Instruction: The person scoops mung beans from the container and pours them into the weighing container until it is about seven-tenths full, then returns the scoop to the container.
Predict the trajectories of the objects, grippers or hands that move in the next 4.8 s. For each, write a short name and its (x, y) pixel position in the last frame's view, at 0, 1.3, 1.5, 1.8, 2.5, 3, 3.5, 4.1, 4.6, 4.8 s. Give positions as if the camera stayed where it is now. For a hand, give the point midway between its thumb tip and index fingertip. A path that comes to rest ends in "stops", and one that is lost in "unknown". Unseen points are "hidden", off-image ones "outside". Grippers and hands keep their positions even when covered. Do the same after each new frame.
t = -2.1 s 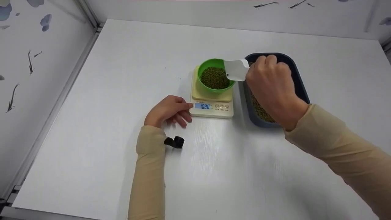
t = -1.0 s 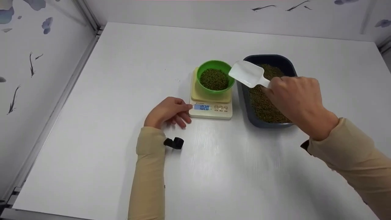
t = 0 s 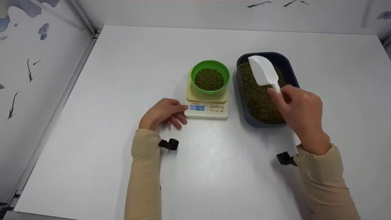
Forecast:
white plastic scoop: (265, 73) (273, 88) (287, 87) (290, 93) (281, 100) (269, 97) (262, 94) (263, 92) stops
right hand: (278, 100) (292, 98) (303, 97) (303, 99) (291, 103) (277, 101) (269, 100) (276, 98) (276, 97) (272, 98)

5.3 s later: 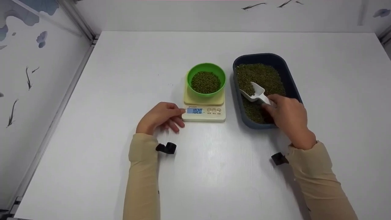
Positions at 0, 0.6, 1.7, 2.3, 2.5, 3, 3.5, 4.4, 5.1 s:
white plastic scoop: (257, 94) (256, 93) (256, 93) (256, 92) (256, 91) (256, 90) (255, 87) (256, 84) (258, 82)
right hand: (265, 102) (266, 109) (266, 110) (269, 109) (269, 109) (269, 106) (269, 105) stops

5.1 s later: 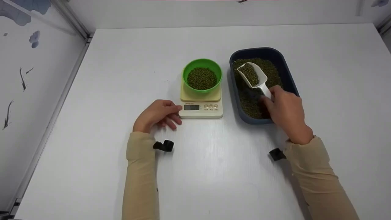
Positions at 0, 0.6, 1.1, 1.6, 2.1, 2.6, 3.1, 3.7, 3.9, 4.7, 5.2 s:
white plastic scoop: (255, 77) (255, 75) (256, 75) (256, 74) (260, 73) (261, 70) (259, 72) (256, 73) (256, 73) (256, 74) (258, 71)

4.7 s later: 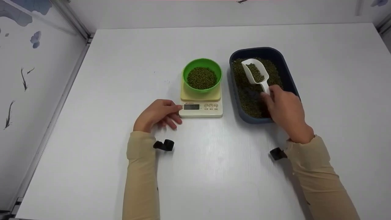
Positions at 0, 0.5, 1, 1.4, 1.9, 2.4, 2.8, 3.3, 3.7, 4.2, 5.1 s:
white plastic scoop: (257, 73) (259, 70) (256, 65) (250, 64) (241, 59) (223, 52) (217, 50) (218, 53) (225, 54) (221, 60) (219, 65)
right hand: (267, 96) (269, 95) (270, 86) (267, 80) (260, 75) (242, 68) (235, 65) (239, 65) (244, 66) (238, 69) (234, 72)

